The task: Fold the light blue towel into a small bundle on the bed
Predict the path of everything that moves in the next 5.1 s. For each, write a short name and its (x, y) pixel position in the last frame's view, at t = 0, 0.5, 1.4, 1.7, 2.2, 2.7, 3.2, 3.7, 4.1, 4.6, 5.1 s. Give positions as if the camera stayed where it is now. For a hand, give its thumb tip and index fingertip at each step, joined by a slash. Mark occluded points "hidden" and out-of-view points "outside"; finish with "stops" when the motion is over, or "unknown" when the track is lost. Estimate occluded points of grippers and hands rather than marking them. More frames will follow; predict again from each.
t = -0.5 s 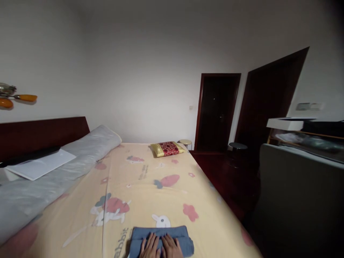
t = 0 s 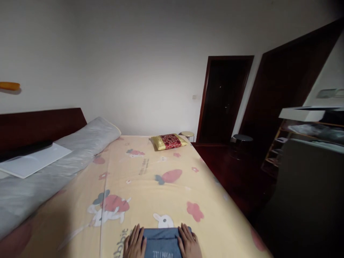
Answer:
left hand: (142, 239)/(143, 227) (142, 240)/(143, 228) (142, 241)/(143, 228) (142, 241)/(143, 229) (142, 242)/(143, 229) (142, 240)/(143, 229) (140, 240)/(145, 226) (151, 254)/(159, 239) (150, 245)/(157, 229) (155, 244)/(157, 226) (149, 249)/(154, 229)
right hand: (178, 238)/(177, 227) (178, 241)/(177, 227) (178, 241)/(177, 228) (178, 241)/(177, 228) (178, 241)/(177, 228) (178, 240)/(177, 227) (180, 239)/(178, 228) (173, 255)/(168, 243) (176, 247)/(169, 228) stops

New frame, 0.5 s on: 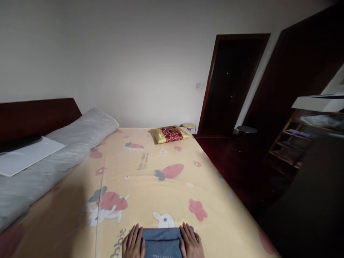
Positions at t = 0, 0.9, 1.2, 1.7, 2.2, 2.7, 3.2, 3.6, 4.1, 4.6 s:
left hand: (141, 240)/(143, 227) (142, 241)/(143, 227) (141, 241)/(143, 227) (141, 241)/(143, 227) (142, 240)/(143, 227) (139, 240)/(145, 226) (151, 253)/(159, 237) (150, 245)/(157, 227) (155, 245)/(157, 226) (149, 249)/(154, 229)
right hand: (180, 240)/(179, 226) (179, 240)/(179, 226) (180, 240)/(178, 226) (180, 240)/(178, 226) (180, 240)/(178, 226) (182, 240)/(180, 227) (175, 255)/(169, 241) (177, 246)/(170, 226) (178, 249)/(171, 226) (179, 248)/(173, 226)

